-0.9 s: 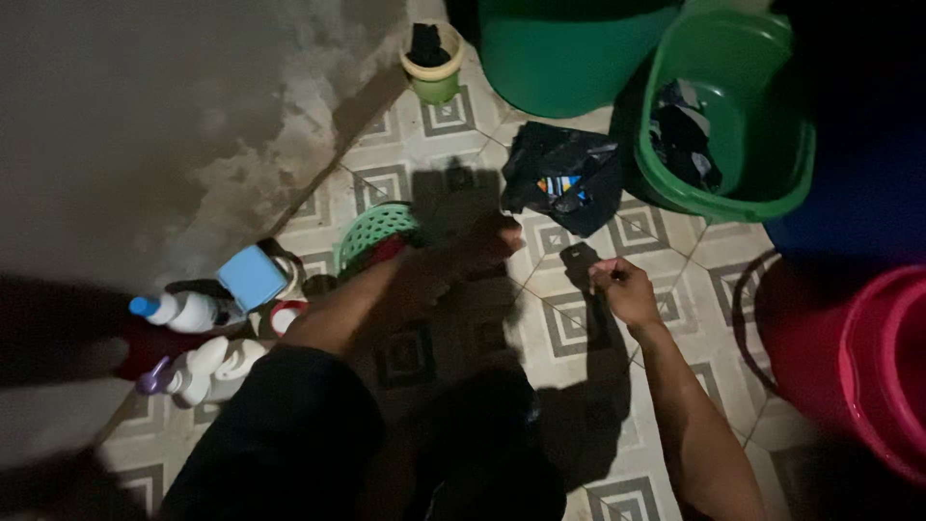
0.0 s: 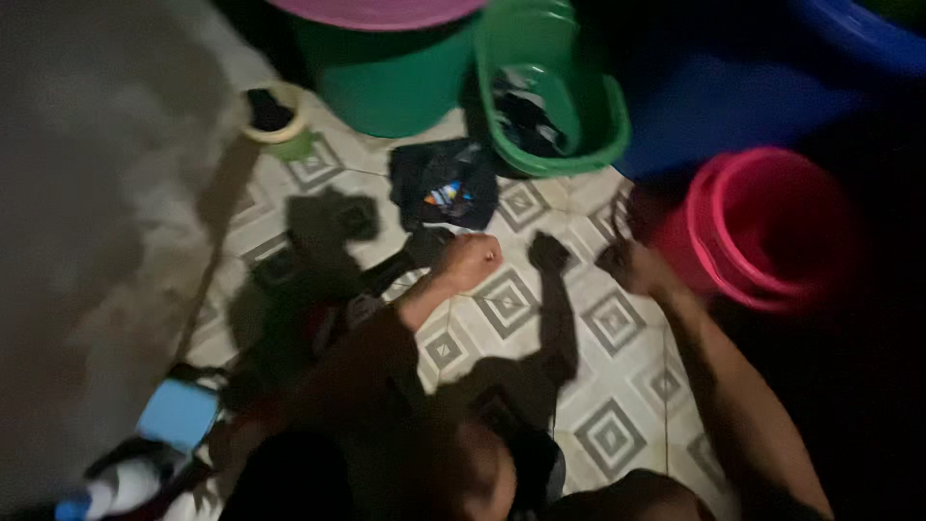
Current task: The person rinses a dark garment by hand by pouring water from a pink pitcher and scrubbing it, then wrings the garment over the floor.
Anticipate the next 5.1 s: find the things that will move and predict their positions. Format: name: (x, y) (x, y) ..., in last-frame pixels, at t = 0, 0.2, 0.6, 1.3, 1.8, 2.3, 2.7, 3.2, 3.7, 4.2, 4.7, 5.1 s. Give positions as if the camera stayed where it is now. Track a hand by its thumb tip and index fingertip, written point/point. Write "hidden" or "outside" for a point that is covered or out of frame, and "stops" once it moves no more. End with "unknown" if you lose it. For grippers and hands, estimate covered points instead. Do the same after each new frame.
white pump bottle: (188, 508) (188, 508) (188, 508) (188, 508) outside outside (185, 514) (185, 471) (113, 417) (98, 358) (95, 383) (147, 438)
red bottle with white cap and pink label: (225, 458) (225, 458) (225, 458) (225, 458) (226, 500) (182, 464) (170, 383) (178, 345) (146, 301) (148, 300) (146, 307) (146, 307)
left hand: (497, 258)/(496, 254) (506, 243)/(503, 243) (433, 238)/(421, 234) (249, 413)/(243, 400) outside outside (182, 500)/(157, 479) (160, 465)/(155, 446) (77, 422)/(59, 394) (63, 337)/(51, 316) (60, 355)/(27, 336) (161, 394)/(101, 377)
right hand: (600, 262)/(604, 255) (571, 245)/(571, 237) (456, 206)/(462, 200) (274, 342)/(274, 330) (249, 466)/(225, 457) (178, 446)/(154, 410) (174, 362)/(155, 323) (200, 336)/(171, 306) (142, 299)/(113, 270) (101, 305)/(70, 287) (201, 280)/(180, 273) (256, 365)/(223, 346)

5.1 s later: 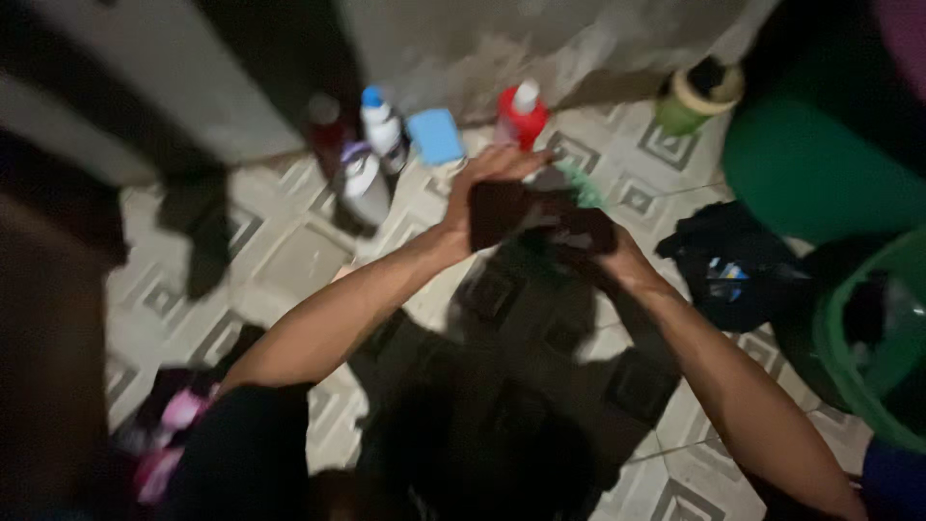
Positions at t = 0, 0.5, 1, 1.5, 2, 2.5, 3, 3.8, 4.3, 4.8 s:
white pump bottle: (514, 217) (448, 279) (398, 287) (395, 300) (480, 301) (702, 468) outside outside outside outside
bunch of pink scrub brush and toiletries: (558, 233) (558, 233) (527, 230) (538, 238) (607, 233) (684, 517) outside outside outside hidden
left hand: (538, 203)/(545, 156) (464, 234)/(457, 187) (426, 281)/(386, 217) (427, 288)/(400, 233) (514, 299)/(509, 242) (699, 481)/(740, 446) outside outside outside outside
right hand: (560, 253)/(559, 216) (498, 266)/(494, 242) (493, 223)/(495, 210) (512, 221)/(516, 202) (614, 243)/(619, 212) outside outside outside outside outside

